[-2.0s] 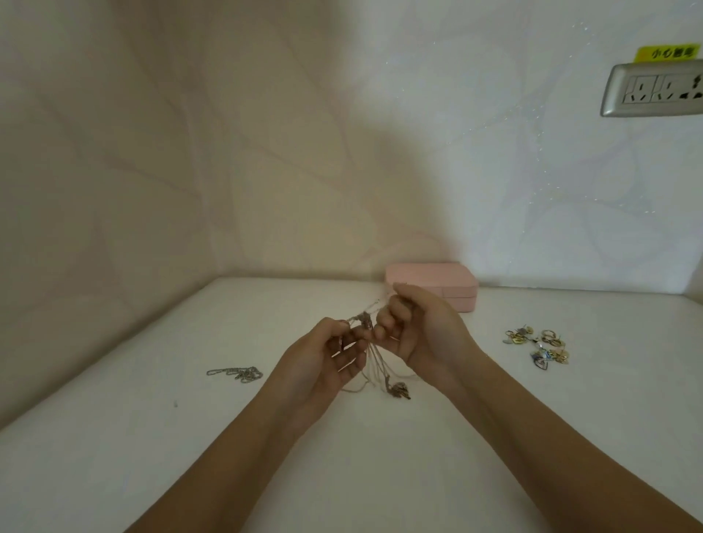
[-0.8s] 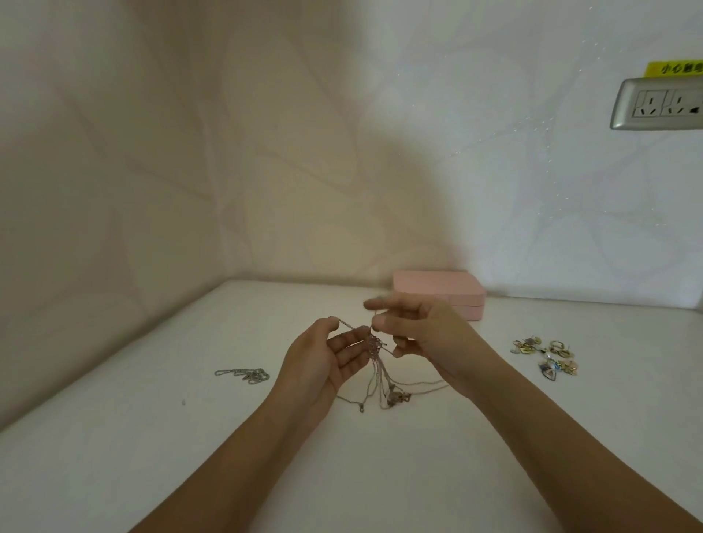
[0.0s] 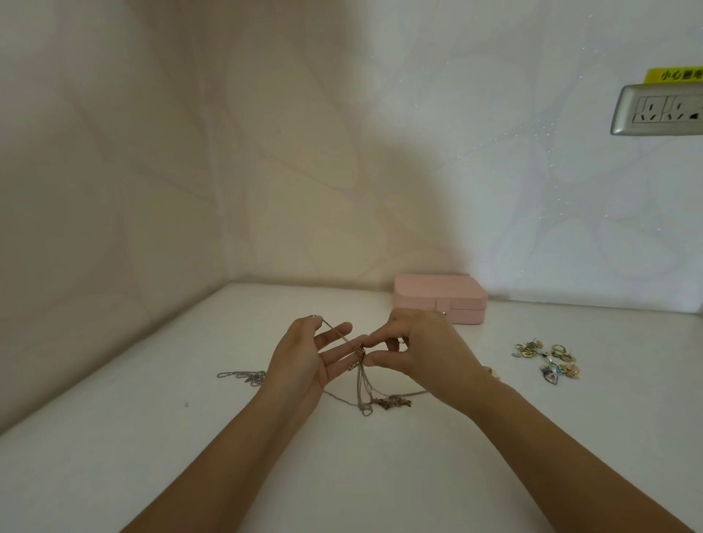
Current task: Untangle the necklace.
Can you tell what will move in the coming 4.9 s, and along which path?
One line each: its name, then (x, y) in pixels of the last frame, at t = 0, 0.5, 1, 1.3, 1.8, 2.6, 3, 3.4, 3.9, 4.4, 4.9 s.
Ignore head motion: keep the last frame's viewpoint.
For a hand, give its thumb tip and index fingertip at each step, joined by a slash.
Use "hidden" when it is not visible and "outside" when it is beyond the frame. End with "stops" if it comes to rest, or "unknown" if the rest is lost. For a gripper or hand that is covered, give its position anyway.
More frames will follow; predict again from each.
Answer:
tangled bunch of necklaces: (365, 377) (369, 382) (378, 380) (382, 379) (386, 379) (371, 375) (370, 372) (377, 368) (380, 371) (377, 347) (385, 373)
left hand: (323, 318)/(329, 320) (330, 307)/(340, 318) (346, 314)/(346, 326) (372, 352)/(346, 332) (375, 350)/(384, 343) (370, 351)/(363, 366) (372, 332)/(374, 346) (382, 326)/(358, 370) (363, 329)/(371, 329) (396, 365)/(355, 389) (381, 354)/(356, 403)
right hand: (358, 356)/(355, 340) (360, 349)/(351, 342) (373, 347)/(369, 353) (375, 341)/(373, 349) (375, 336)/(376, 357) (366, 339)/(364, 354) (368, 339)/(376, 349) (374, 324)/(372, 324) (380, 343)/(367, 327) (381, 313)/(368, 322) (375, 334)/(387, 342)

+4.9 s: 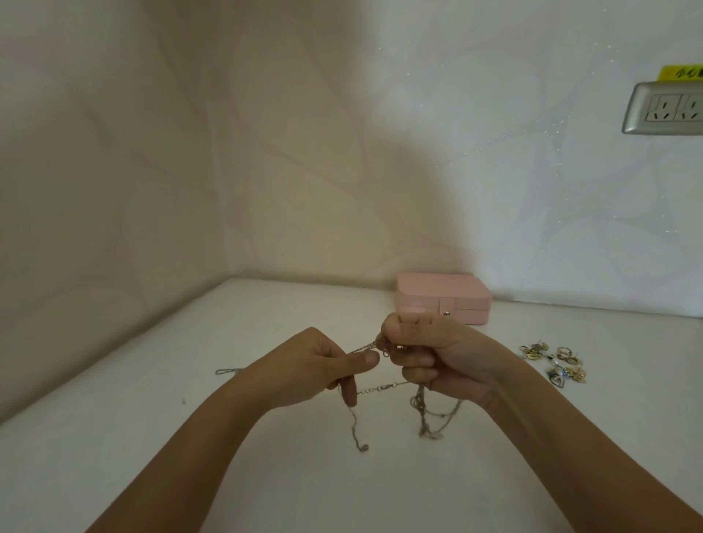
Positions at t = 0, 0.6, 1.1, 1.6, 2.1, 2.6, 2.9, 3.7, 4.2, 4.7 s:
tangled bunch of necklaces: (390, 374) (381, 353) (397, 360) (386, 371) (382, 358) (382, 368) (379, 355) (353, 368) (326, 400) (309, 374)
left hand: (386, 354)/(359, 403) (369, 321)/(345, 360) (374, 343)/(377, 344) (380, 335)/(386, 354) (379, 329)/(354, 362) (374, 330)/(349, 376) (366, 326)/(371, 359) (363, 376)/(359, 384) (343, 394)/(321, 391) (295, 388)/(289, 394)
right hand: (381, 332)/(392, 342) (394, 322)/(382, 320) (386, 314)/(378, 322) (392, 334)/(387, 334) (409, 292)/(414, 305) (400, 293)/(390, 303) (403, 315)/(394, 317) (410, 286)/(436, 322) (446, 286)/(454, 314) (454, 317)/(470, 323)

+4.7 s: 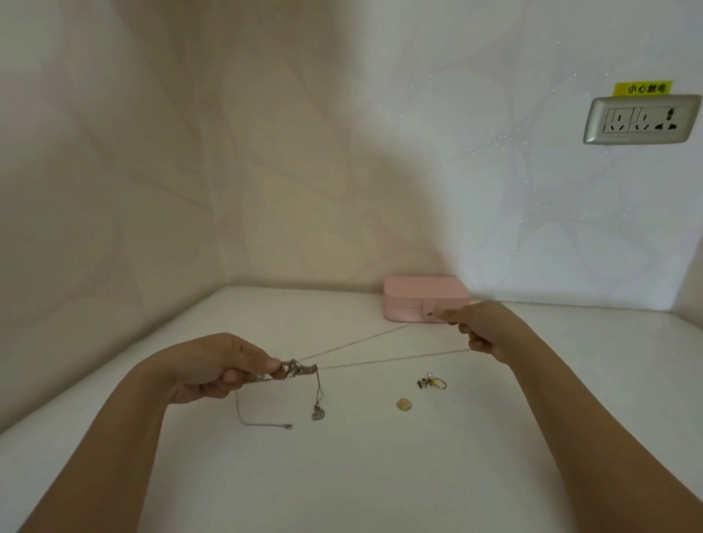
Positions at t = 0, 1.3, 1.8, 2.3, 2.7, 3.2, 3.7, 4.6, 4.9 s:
tangled bunch of necklaces: (299, 370) (322, 387) (322, 378) (335, 372) (351, 349) (353, 349) (367, 343) (372, 373) (369, 375)
flat gold pendant: (404, 404) (466, 371) (470, 367) (475, 363) stops
gold ring with dark ornament: (433, 382) (466, 387) (483, 380) stops
left hand: (284, 381)/(280, 389) (334, 331)/(306, 352) (328, 339)/(297, 347) (338, 332)/(319, 345) (335, 321)/(322, 341) (326, 354)/(324, 357) (224, 335)/(234, 332) (319, 364)/(320, 335) (359, 378)/(326, 342)
right hand: (432, 316)/(447, 321) (459, 373)/(457, 367) (421, 358)/(439, 371) (335, 363)/(339, 363) (359, 330)/(368, 333) (395, 293)/(417, 301) (457, 318)/(461, 326) (408, 393)/(432, 385) (431, 401)/(444, 397)

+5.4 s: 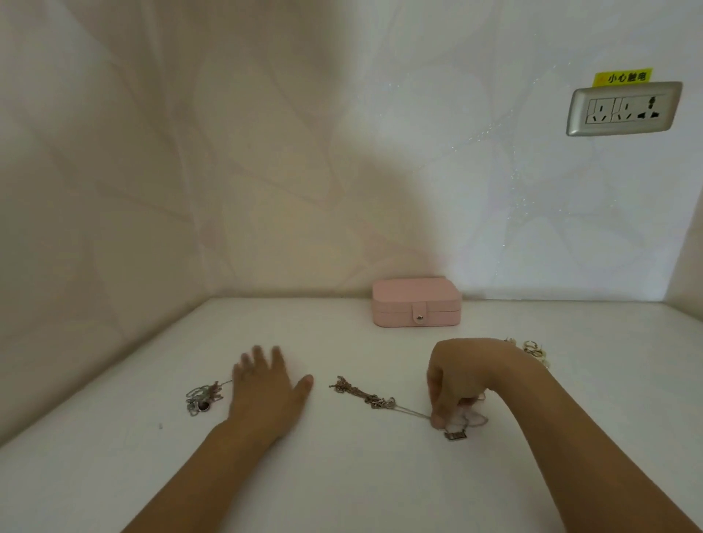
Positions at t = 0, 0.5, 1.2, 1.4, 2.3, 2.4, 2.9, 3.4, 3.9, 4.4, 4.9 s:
tangled bunch of necklaces: (368, 397) (367, 400) (345, 367) (331, 365) (307, 407) (310, 409) (332, 393) (333, 394) (332, 399) (354, 413) (333, 376)
left hand: (308, 368)/(274, 341) (342, 369)/(339, 386) (300, 307)/(290, 348) (294, 308)/(308, 333) (330, 335)/(337, 345) (328, 330)/(336, 340) (344, 355)/(350, 368) (340, 375)/(344, 381) (345, 382)/(331, 386) (344, 367)/(377, 397) (336, 363)/(331, 363)
right hand: (433, 427)/(439, 411) (360, 388)/(357, 390) (365, 370)/(363, 375) (389, 373)/(392, 381) (317, 390)/(307, 382) (319, 383)/(313, 392) (344, 315)/(346, 373) (340, 318)/(348, 384) (340, 320)/(358, 382) (351, 312)/(366, 371) (355, 344)/(371, 368)

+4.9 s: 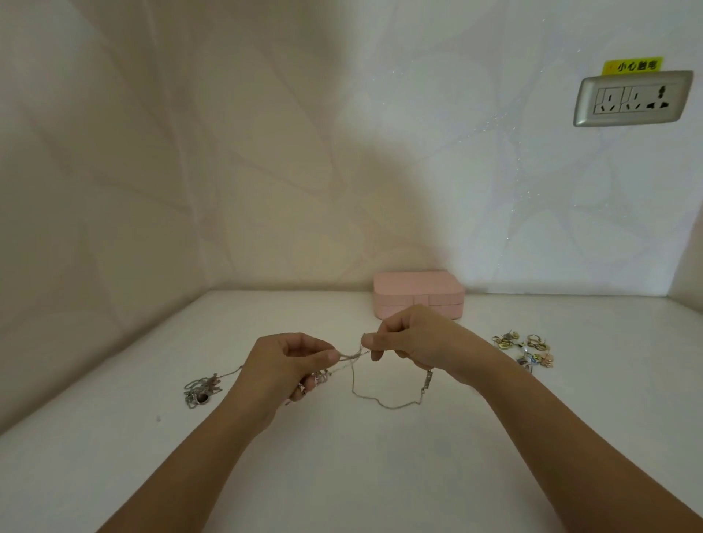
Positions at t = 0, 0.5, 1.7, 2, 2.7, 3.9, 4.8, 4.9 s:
tangled bunch of necklaces: (335, 368) (307, 370) (351, 378) (349, 384) (357, 374) (337, 396) (337, 366) (339, 370)
left hand: (338, 356)/(333, 356) (275, 329)/(281, 348) (248, 393)/(216, 393) (266, 348)/(239, 372) (362, 392)/(355, 364) (336, 341)/(317, 364) (290, 363)/(287, 330) (293, 357)/(305, 324)
right hand: (358, 336)/(374, 361) (408, 358)/(414, 372) (454, 339)/(476, 333) (380, 351)/(371, 350) (360, 351)/(359, 357) (411, 258)/(413, 310) (462, 284)/(417, 266) (457, 294)/(412, 274)

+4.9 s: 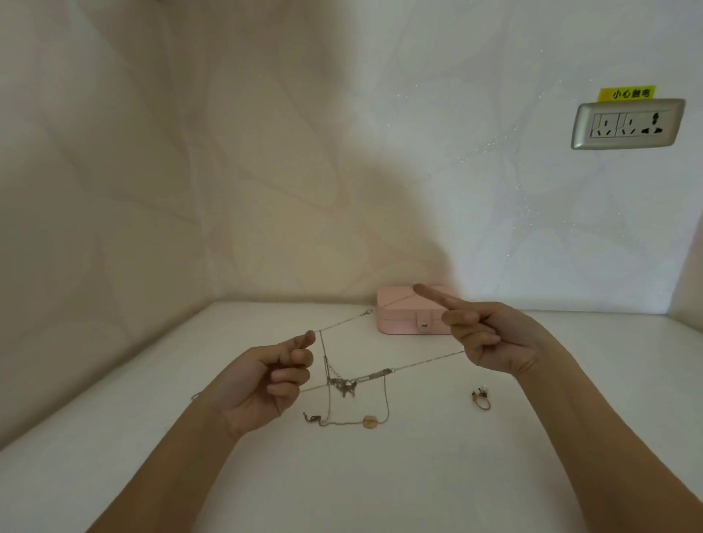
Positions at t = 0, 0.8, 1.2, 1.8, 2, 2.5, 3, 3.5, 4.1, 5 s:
tangled bunch of necklaces: (345, 384) (333, 424) (327, 426) (353, 390) (367, 388) (361, 389) (364, 389) (384, 400) (348, 375) (330, 411)
left hand: (302, 371)/(312, 338) (325, 354)/(342, 354) (319, 341)/(328, 343) (306, 346)/(320, 347) (323, 364)/(337, 355) (320, 360)/(336, 338) (313, 370)/(319, 368) (382, 369)/(388, 380) (309, 326)/(324, 325) (295, 365)/(324, 359)
right hand: (459, 312)/(416, 290) (344, 384)/(337, 370) (336, 396)/(329, 395) (433, 363)/(447, 366) (453, 356)/(457, 362) (392, 364)/(388, 367) (389, 320)/(380, 314) (403, 293)/(395, 285) (452, 299)/(447, 283) (361, 360)/(359, 352)

